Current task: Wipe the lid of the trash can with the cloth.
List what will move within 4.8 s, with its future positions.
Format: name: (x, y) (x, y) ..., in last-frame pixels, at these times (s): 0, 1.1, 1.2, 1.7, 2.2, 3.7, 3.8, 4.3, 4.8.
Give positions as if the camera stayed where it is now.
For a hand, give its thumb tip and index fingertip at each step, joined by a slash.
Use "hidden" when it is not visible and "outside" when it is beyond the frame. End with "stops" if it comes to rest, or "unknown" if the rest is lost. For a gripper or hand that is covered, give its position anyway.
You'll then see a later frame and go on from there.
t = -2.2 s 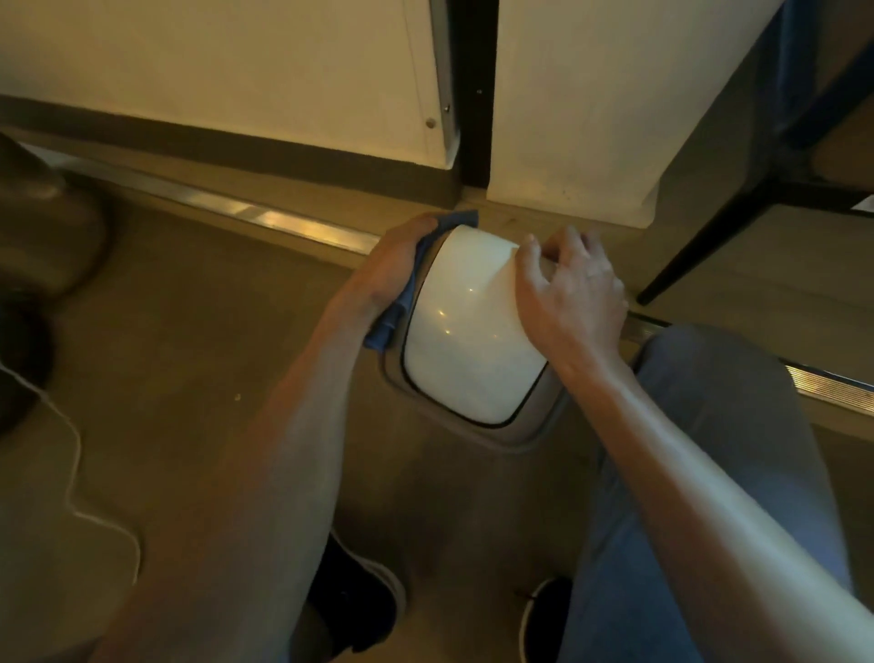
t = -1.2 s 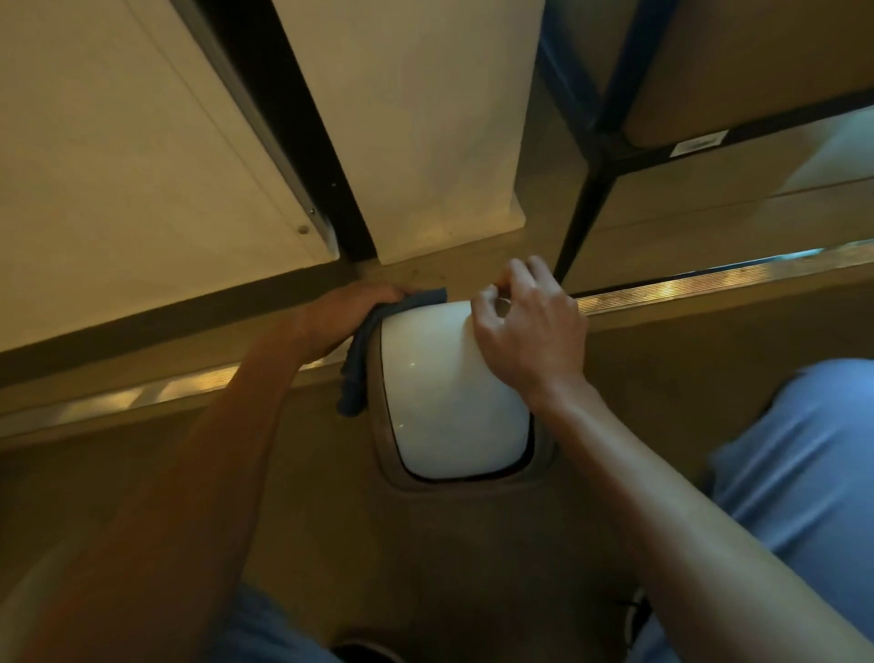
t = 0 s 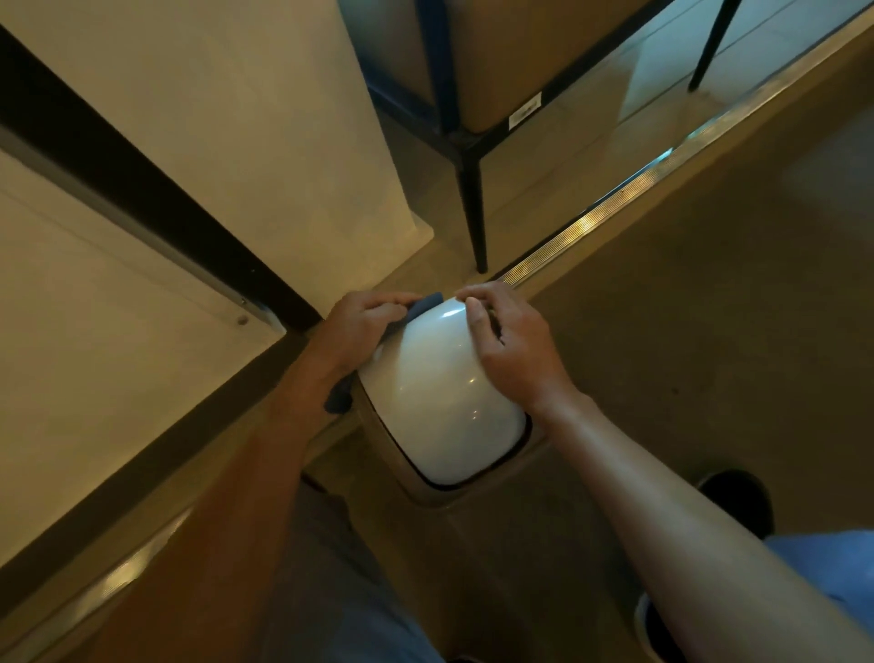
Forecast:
blue cloth: (406, 314) (345, 361) hidden hidden hidden (331, 369) (330, 368) (375, 361) (401, 350)
left hand: (405, 307)/(429, 298) (437, 298)/(449, 311) (462, 285)/(476, 301) (445, 295)/(462, 304) (445, 300)/(465, 304) (421, 302)/(438, 303) (406, 307)/(428, 308) (405, 303)/(429, 291) (414, 292)/(434, 296)
right hand: (471, 302)/(457, 298) (476, 298)/(472, 303) (477, 297)/(472, 302) (473, 297)/(471, 301) (473, 297)/(472, 302) (456, 301)/(457, 308) stops

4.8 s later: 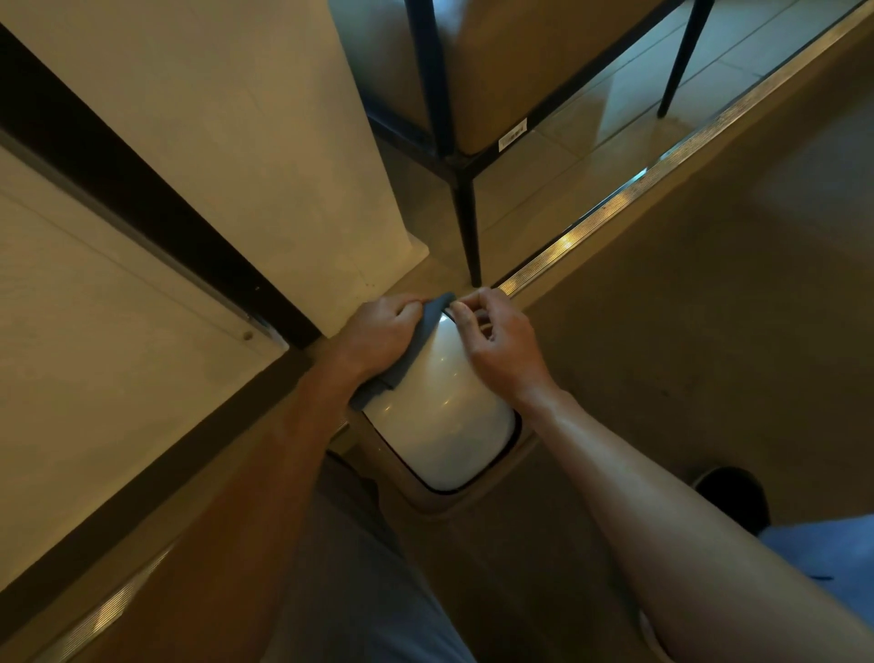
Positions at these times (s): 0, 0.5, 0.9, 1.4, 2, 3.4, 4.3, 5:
blue cloth: (407, 355) (415, 362) (408, 363) (409, 384) (433, 378) (457, 327) (470, 332) (438, 399)
left hand: (418, 300)/(436, 304) (433, 294)/(434, 325) (414, 292)/(412, 329) (394, 317)/(401, 347) (447, 288)/(447, 312) (474, 338)/(474, 326) (473, 358)/(478, 341) (519, 340)/(512, 345)
right hand: (456, 306)/(456, 313) (457, 306)/(458, 314) (457, 303)/(458, 312) (477, 302)/(466, 317) (515, 341)/(499, 347) (519, 347)/(509, 341) (519, 352)/(510, 344) (516, 348)/(521, 334)

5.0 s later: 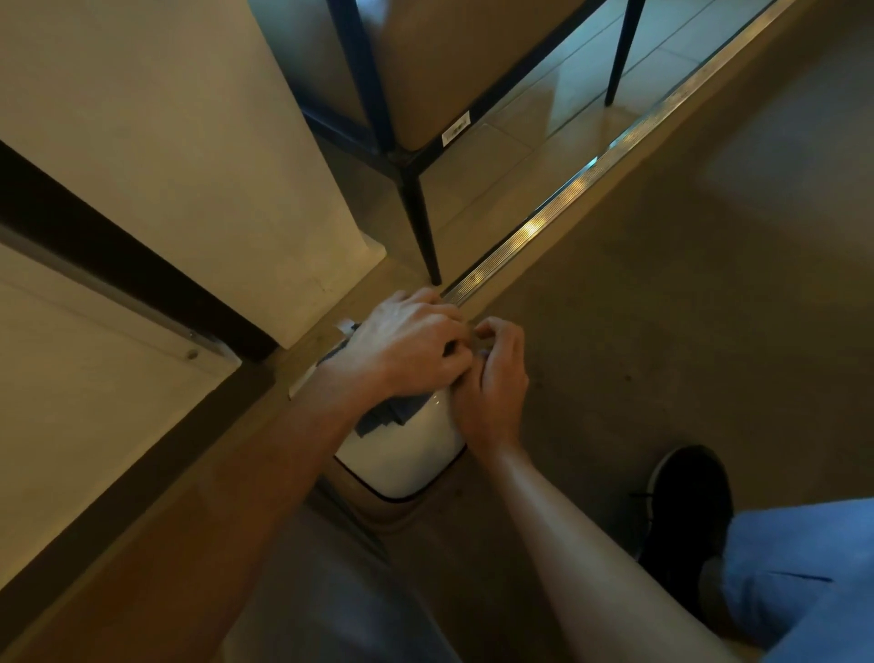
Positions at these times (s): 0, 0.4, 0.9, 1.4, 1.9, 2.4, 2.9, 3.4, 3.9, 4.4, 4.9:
blue cloth: (393, 407) (387, 388) (387, 365) (403, 364) (362, 363) (391, 348) (436, 387) (431, 381) (411, 352) (423, 350) (446, 407)
left hand: (472, 340)/(467, 345) (449, 323)/(446, 333) (428, 302)/(416, 323) (389, 323)/(382, 297) (315, 351)/(326, 332) (320, 355)/(312, 335) (319, 360)/(317, 339) (319, 360)/(317, 341) (321, 361)/(316, 342) (326, 360)/(323, 342) (324, 362)/(324, 340)
right hand: (470, 348)/(475, 333) (467, 353)/(464, 332) (463, 354)/(460, 331) (462, 339)/(454, 327) (378, 321)/(399, 295) (394, 291)/(381, 322) (449, 343)/(423, 347) (440, 329)/(419, 353) (392, 298)/(389, 337) (399, 299)/(392, 332) (453, 359)/(426, 365)

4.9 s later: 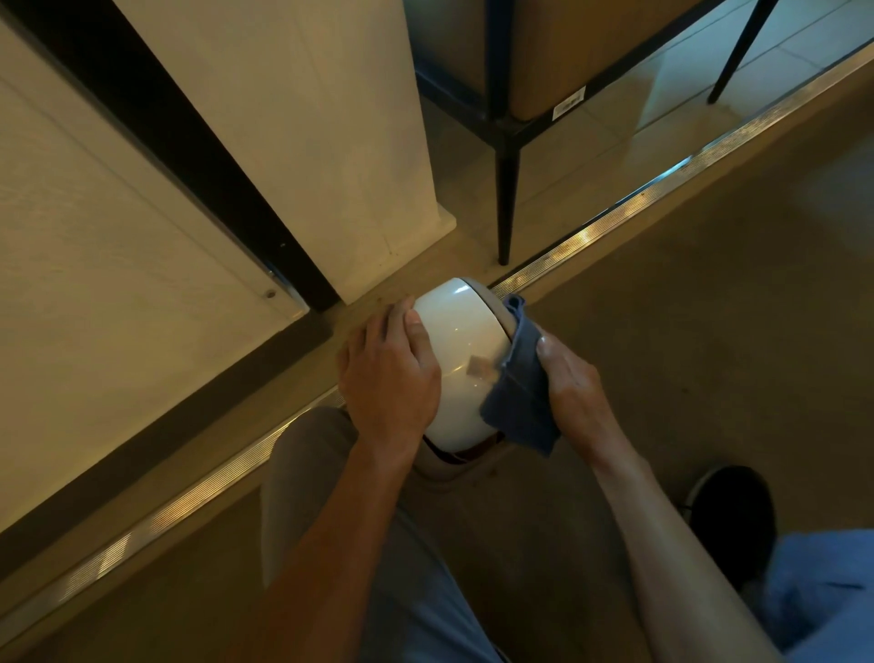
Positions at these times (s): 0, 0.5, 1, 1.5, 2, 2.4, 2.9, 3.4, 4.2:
blue cloth: (523, 383) (524, 355) (541, 359) (549, 395) (557, 415) (542, 359) (525, 328) (547, 380) (541, 362)
right hand: (539, 337)/(507, 339) (521, 308)/(498, 321) (514, 310)/(500, 307) (536, 353)/(520, 350) (550, 385)/(534, 366) (516, 326)/(502, 323) (496, 302)/(482, 300) (524, 346)/(511, 338) (513, 328)/(501, 314)

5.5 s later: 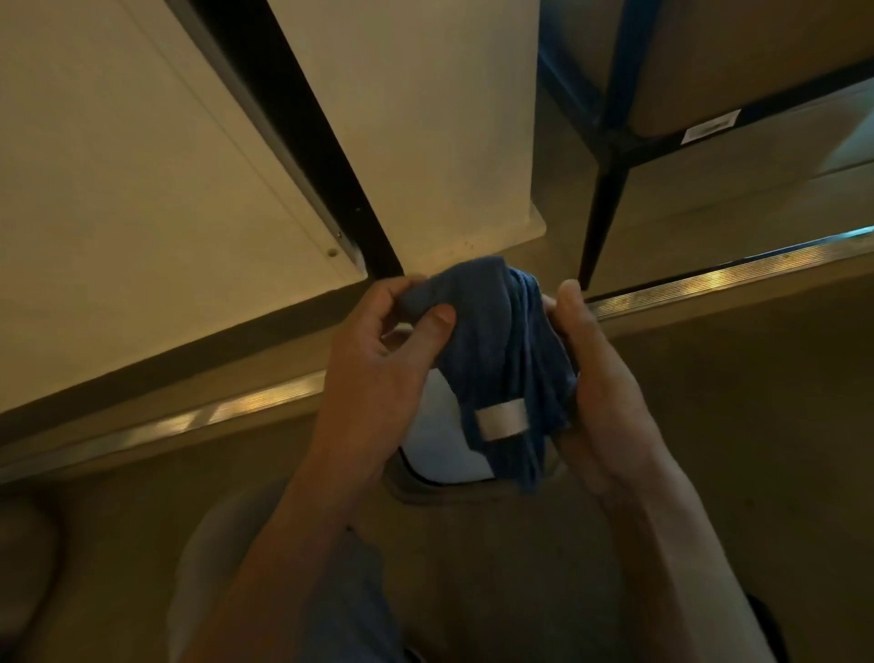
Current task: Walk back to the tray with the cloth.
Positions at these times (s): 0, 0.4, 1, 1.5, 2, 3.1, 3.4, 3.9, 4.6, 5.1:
blue cloth: (497, 358) (476, 379) (446, 454) hidden hidden hidden hidden hidden hidden hidden
left hand: (445, 305)/(444, 290) (441, 331)/(437, 302) (308, 335)/(331, 250) unknown
right hand: (552, 297)/(486, 302) (496, 352)/(490, 328) (454, 333)/(466, 346) unknown

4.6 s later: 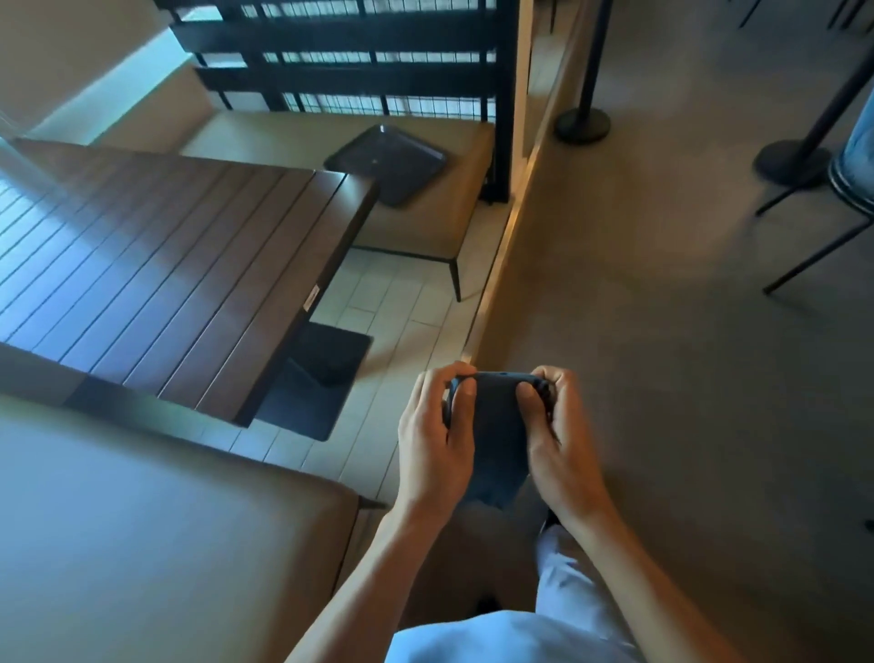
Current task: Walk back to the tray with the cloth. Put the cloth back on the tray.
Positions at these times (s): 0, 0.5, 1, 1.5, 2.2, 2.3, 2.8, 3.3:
blue cloth: (497, 435) (568, 213) (549, 123) (511, 48) (465, 44) (455, 53) (411, 110) (409, 160)
left hand: (463, 382)/(470, 371) (536, 180)/(538, 178) (521, 104)/(524, 99) (487, 32)/(488, 31) (439, 39)/(437, 37) (429, 47)/(428, 44) (393, 109)/(393, 109) (385, 153)/(385, 157)
right hand: (522, 385)/(520, 381) (581, 180)/(579, 177) (557, 91)/(553, 97) (516, 25)/(510, 34) (455, 28)/(451, 30) (444, 40)/(442, 40) (406, 96)/(405, 100) (395, 147)/(398, 147)

